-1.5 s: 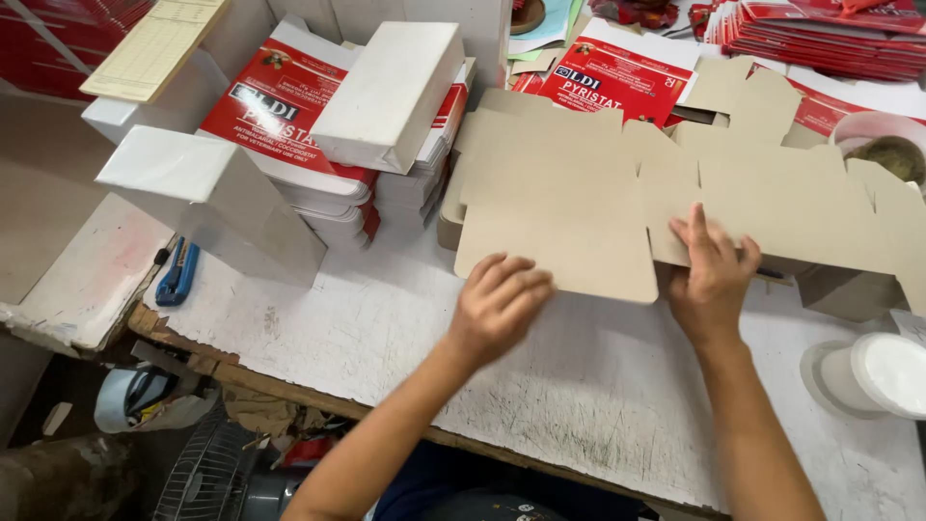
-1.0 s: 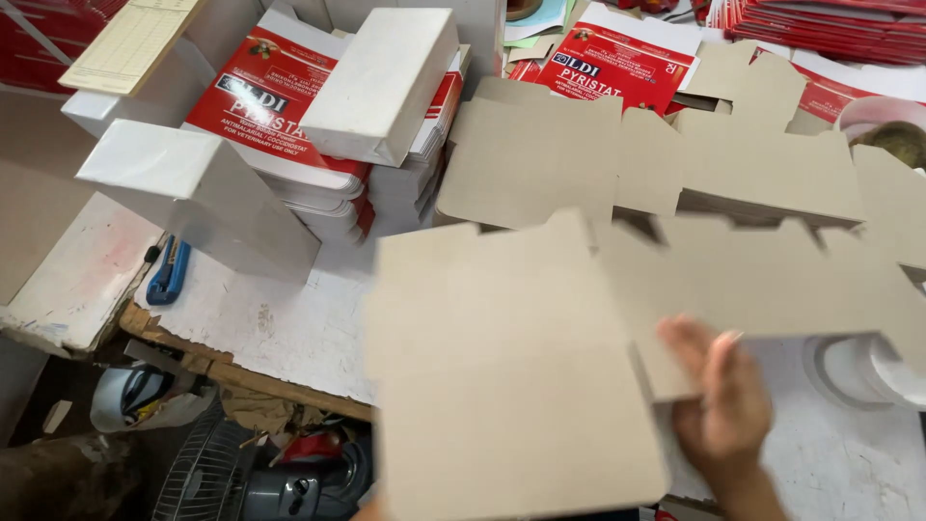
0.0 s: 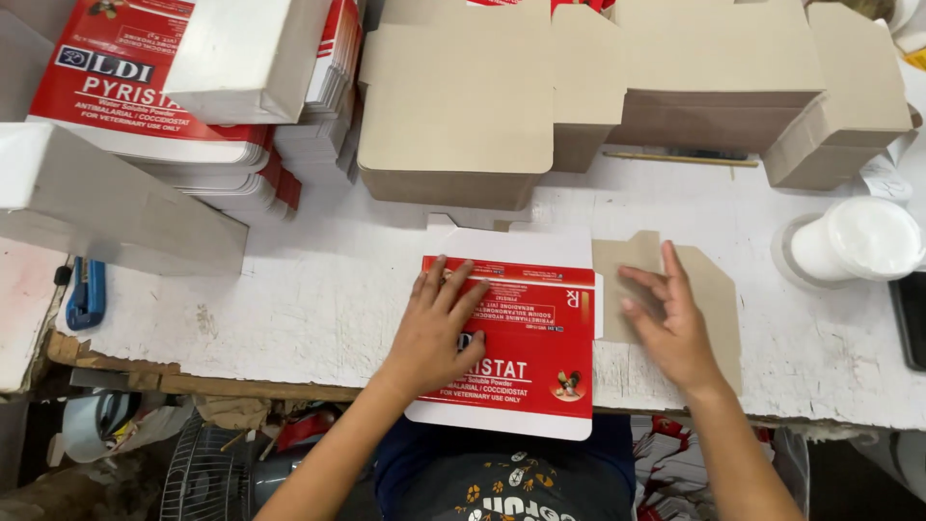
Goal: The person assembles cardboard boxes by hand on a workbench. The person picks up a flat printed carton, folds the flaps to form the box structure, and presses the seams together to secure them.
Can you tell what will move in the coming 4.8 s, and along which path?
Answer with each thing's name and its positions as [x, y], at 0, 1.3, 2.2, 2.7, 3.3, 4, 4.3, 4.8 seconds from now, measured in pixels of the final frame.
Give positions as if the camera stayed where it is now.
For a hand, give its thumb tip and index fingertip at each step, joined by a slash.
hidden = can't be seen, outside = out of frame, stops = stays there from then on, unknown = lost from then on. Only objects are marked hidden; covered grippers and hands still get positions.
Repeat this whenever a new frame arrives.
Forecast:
red printed Pyristat carton: [543, 327] [541, 319] [533, 319] [525, 319] [526, 319] [510, 318] stops
left hand: [479, 337]/[483, 281] [517, 442]/[507, 347] [511, 437]/[495, 351] [514, 439]/[494, 351] [512, 436]/[493, 349] stops
right hand: [629, 299]/[674, 237] [821, 270]/[877, 253] [805, 293]/[787, 266] [595, 286]/[580, 269] [608, 323]/[584, 306] [660, 313]/[694, 242] [595, 325]/[620, 269] [588, 323]/[613, 266]

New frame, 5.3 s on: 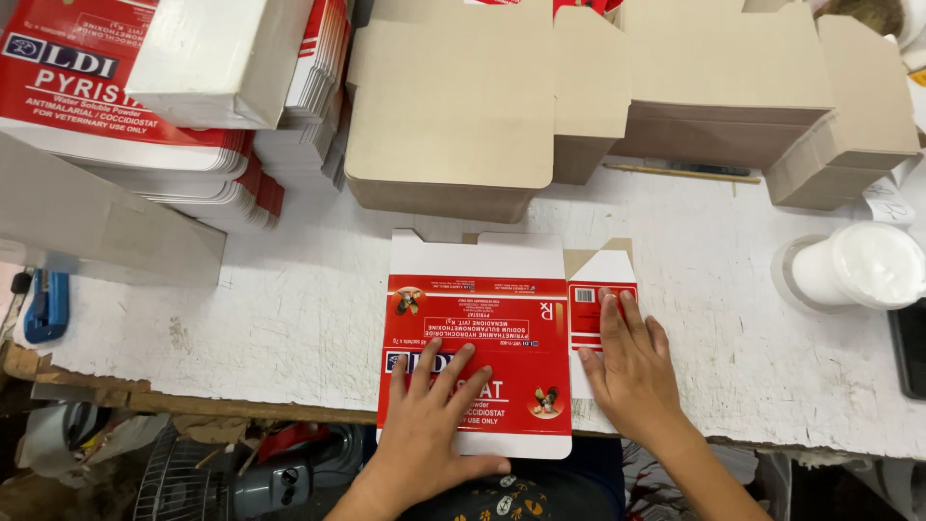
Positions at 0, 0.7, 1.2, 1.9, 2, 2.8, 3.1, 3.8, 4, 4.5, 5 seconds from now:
red printed Pyristat carton: [506, 342] [502, 347] [505, 346] [500, 353] [501, 350] [507, 345] [507, 347] [516, 355] [454, 439] [625, 399] hidden
red printed Pyristat carton: [582, 80] [582, 80] [582, 80] [582, 88] [591, 79] [640, 67] [610, 77] [595, 126] [556, 292] [540, 336] [539, 341]
left hand: [509, 472]/[487, 367] [404, 168]/[342, 147] [603, 370]/[592, 320] [595, 377]/[591, 325] [597, 375]/[592, 324] [599, 372]/[593, 323] [602, 372]/[596, 322] [613, 383]/[609, 333] [611, 394]/[609, 356] [582, 497]/[596, 461] [481, 368]/[468, 306]
right hand: [584, 351]/[611, 295] [579, 355]/[609, 299] [603, 354]/[628, 288] [444, 192]/[437, 90] [481, 148]/[460, 77] [632, 111]/[662, 26] [592, 83]/[613, 18] [725, 141]/[757, 91] [698, 310]/[735, 275] [650, 371]/[692, 328] [648, 367]/[691, 321]

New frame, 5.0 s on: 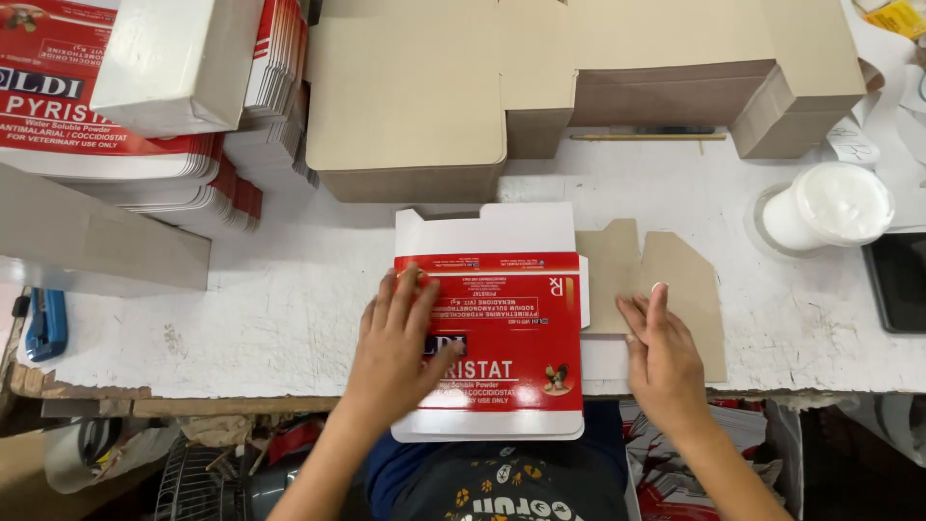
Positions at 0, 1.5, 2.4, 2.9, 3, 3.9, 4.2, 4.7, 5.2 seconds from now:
left hand: [464, 348]/[445, 289] [482, 440]/[479, 354] [490, 444]/[472, 356] [488, 446]/[470, 357] [488, 447]/[472, 358] [488, 443]/[473, 357] [486, 442]/[473, 358] [482, 439]/[469, 352] [484, 439]/[469, 351]
right hand: [630, 334]/[665, 283] [803, 250]/[854, 225] [687, 301]/[667, 282] [605, 290]/[586, 279] [604, 288]/[584, 273] [705, 293]/[722, 246] [680, 278]/[710, 234] [593, 327]/[623, 256] [591, 318]/[609, 261]

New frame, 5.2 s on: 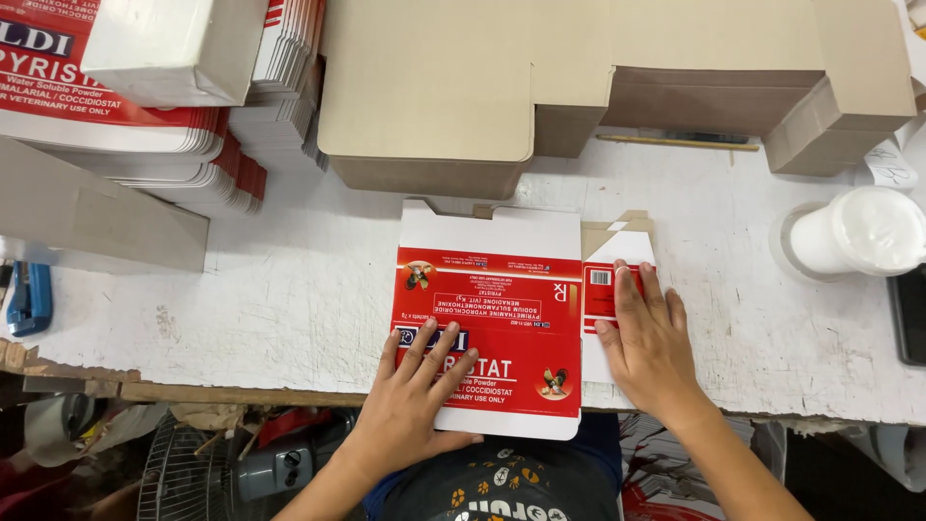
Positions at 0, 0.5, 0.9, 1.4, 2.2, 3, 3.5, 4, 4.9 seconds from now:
red printed Pyristat carton: [518, 318] [519, 321] [507, 330] [509, 330] [516, 333] [520, 333] [628, 372] stops
red printed Pyristat carton: [561, 55] [561, 55] [561, 55] [561, 55] [596, 38] [595, 121] [571, 209] [536, 324] [537, 326]
left hand: [483, 442]/[472, 351] [498, 368]/[476, 312] [389, 147]/[307, 125] [407, 166]/[346, 125] [437, 96]/[372, 62] [508, 141]/[468, 80] [437, 234]/[417, 173] [431, 326]/[434, 264] [467, 345]/[447, 282]
right hand: [599, 324]/[622, 267] [595, 322]/[619, 263] [590, 325]/[616, 268] [587, 327]/[611, 269] [588, 330]/[615, 270] [610, 329]/[675, 269] [609, 324]/[722, 292] [617, 328]/[651, 261] [621, 300]/[607, 275]

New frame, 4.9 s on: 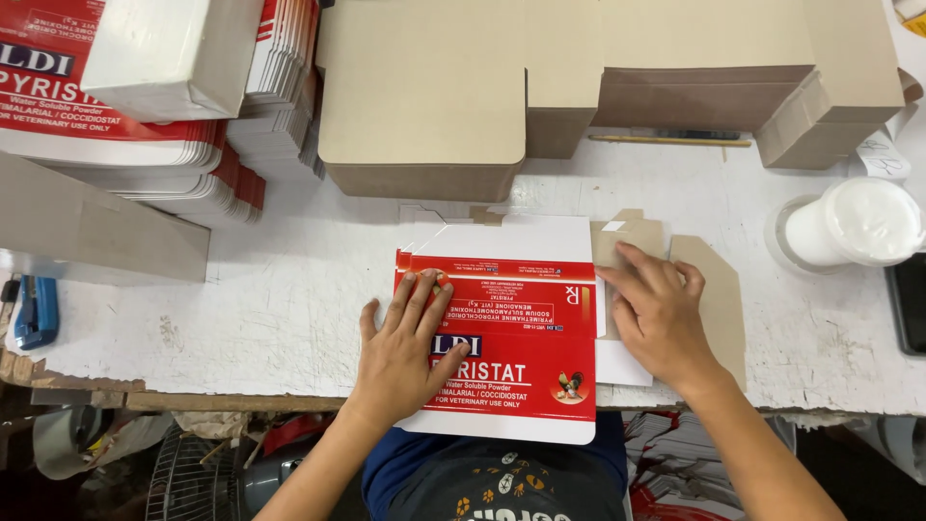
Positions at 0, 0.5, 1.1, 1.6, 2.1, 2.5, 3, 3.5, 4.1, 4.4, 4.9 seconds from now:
red printed Pyristat carton: [535, 326] [537, 325] [537, 326] [537, 325] [524, 325] [523, 326] [518, 325] [513, 328] [513, 325] [516, 331] [522, 330]
red printed Pyristat carton: [553, 58] [553, 58] [553, 58] [553, 58] [553, 58] [553, 58] [553, 58] [553, 58] [572, 25] [634, 3] [633, 79]
left hand: [465, 347]/[443, 284] [466, 346]/[444, 285] [465, 346]/[445, 285] [462, 345]/[442, 283] [459, 345]/[437, 283] [458, 344]/[436, 283] [462, 343]/[438, 281] [356, 147]/[295, 135] [350, 66]/outside [694, 96]/outside [577, 138]/[574, 103]
right hand: [617, 298]/[603, 274] [621, 297]/[603, 278] [630, 353]/[604, 327] [708, 282]/[745, 236] [611, 318]/[642, 261] [604, 319]/[632, 259] [601, 321]/[626, 260] [597, 323]/[621, 263] [598, 324]/[624, 264] [600, 327]/[629, 264] [612, 331]/[639, 268]

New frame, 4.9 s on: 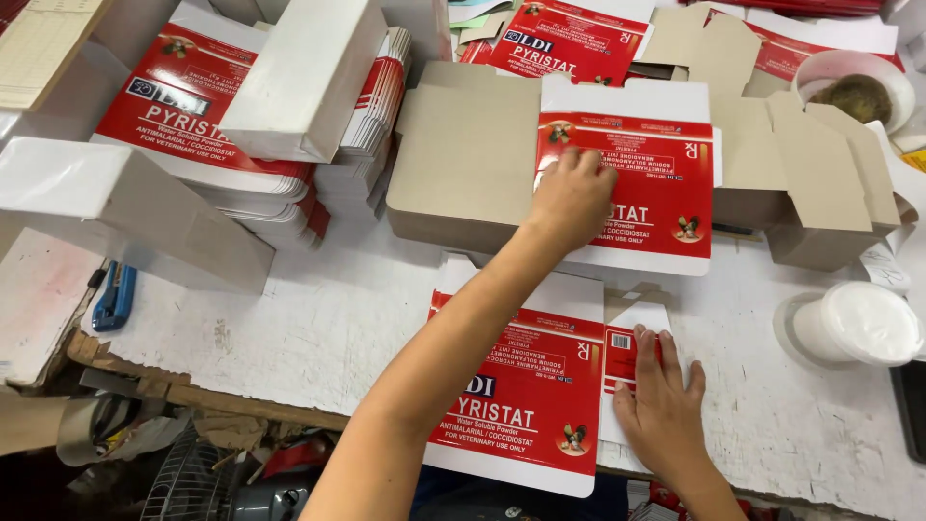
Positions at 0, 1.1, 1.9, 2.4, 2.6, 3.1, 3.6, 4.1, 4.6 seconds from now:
red printed Pyristat carton: [535, 376] [533, 378] [534, 381] [625, 417] stops
red printed Pyristat carton: [658, 171] [657, 176] [659, 169] [572, 311] [558, 389] [555, 376] stops
red printed Pyristat carton: [466, 152] [649, 106] [565, 149] stops
left hand: [605, 212]/[605, 183] [611, 186]/[598, 138] [552, 164]/[548, 131] [460, 311]/[469, 246] [445, 387]/[459, 321] [483, 385]/[469, 321] stops
right hand: [620, 389]/[651, 332] [620, 387]/[652, 330] [618, 393]/[663, 332] [606, 381]/[729, 378] [680, 386]/[698, 346] [625, 412]/[682, 327] [633, 370]/[619, 341] [632, 362]/[618, 340] [635, 417]/[614, 388]

